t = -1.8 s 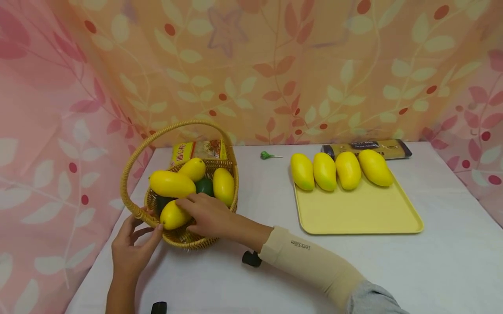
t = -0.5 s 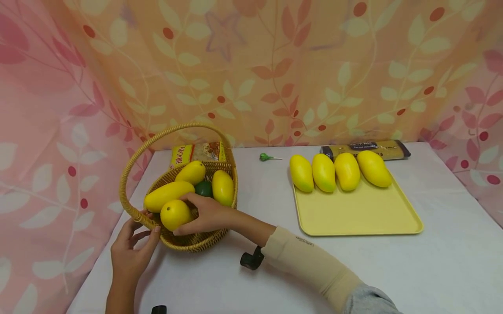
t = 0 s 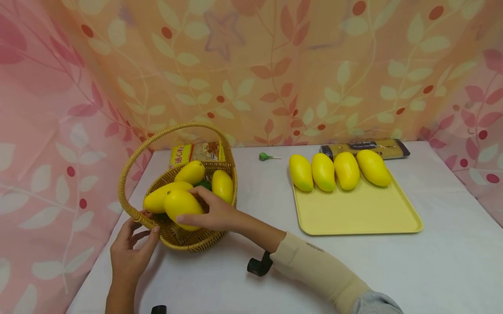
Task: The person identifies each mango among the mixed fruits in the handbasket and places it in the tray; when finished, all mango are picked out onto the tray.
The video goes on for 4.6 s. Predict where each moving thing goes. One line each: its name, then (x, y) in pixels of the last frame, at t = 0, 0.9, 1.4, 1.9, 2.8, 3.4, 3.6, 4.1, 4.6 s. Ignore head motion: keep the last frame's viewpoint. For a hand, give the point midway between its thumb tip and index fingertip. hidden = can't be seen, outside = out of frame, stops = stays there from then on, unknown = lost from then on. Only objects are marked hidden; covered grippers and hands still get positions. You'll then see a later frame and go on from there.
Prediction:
yellow mango: (183, 208) (222, 199) (259, 199) (302, 209) (312, 209) (314, 213) stops
right hand: (181, 206) (226, 192) (260, 195) (301, 201) (311, 197) (296, 187) (274, 188) (203, 197) (171, 196)

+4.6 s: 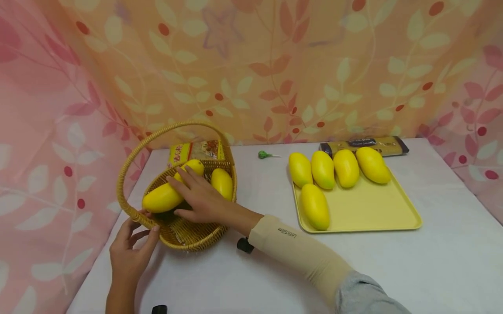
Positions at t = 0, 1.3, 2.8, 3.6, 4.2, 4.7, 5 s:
yellow mango: (166, 197) (173, 207) (258, 197) (339, 194) (335, 205) stops
right hand: (170, 196) (167, 200) (259, 185) (342, 182) (341, 193) stops

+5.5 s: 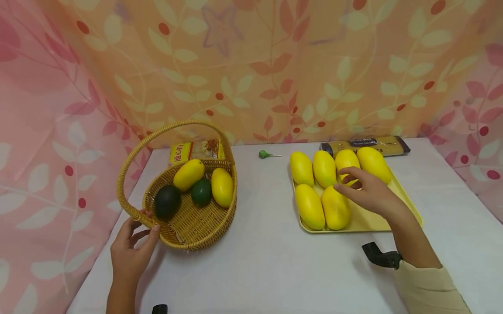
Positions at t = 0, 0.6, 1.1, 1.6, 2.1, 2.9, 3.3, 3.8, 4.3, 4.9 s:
yellow mango: (222, 188) (222, 188) (216, 178) (202, 185) (205, 183) (221, 188) (229, 188) (261, 187) (302, 185) (352, 183)
right hand: (334, 182) (229, 187) (205, 191) (196, 186) (202, 183) (224, 181) (233, 182) (263, 181) (307, 178) (358, 177)

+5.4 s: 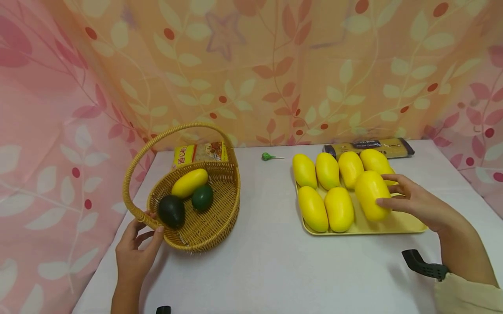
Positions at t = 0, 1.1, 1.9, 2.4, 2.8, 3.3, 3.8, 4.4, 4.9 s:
yellow mango: (373, 196) (366, 207) stops
yellow mango: (190, 183) (190, 183) (190, 183) (190, 183) (190, 183) (190, 183) (184, 183) (187, 175) (199, 189)
right hand: (380, 188) (374, 201) (374, 200) (376, 190) (300, 181) (194, 184) (177, 181) (176, 181) (196, 188)

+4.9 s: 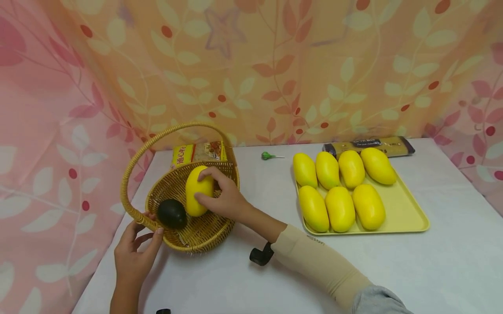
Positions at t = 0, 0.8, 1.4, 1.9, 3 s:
yellow mango: (199, 191) (233, 197) (267, 185) (295, 182) (390, 182)
right hand: (195, 189) (236, 189) (274, 185) (306, 185) (402, 174)

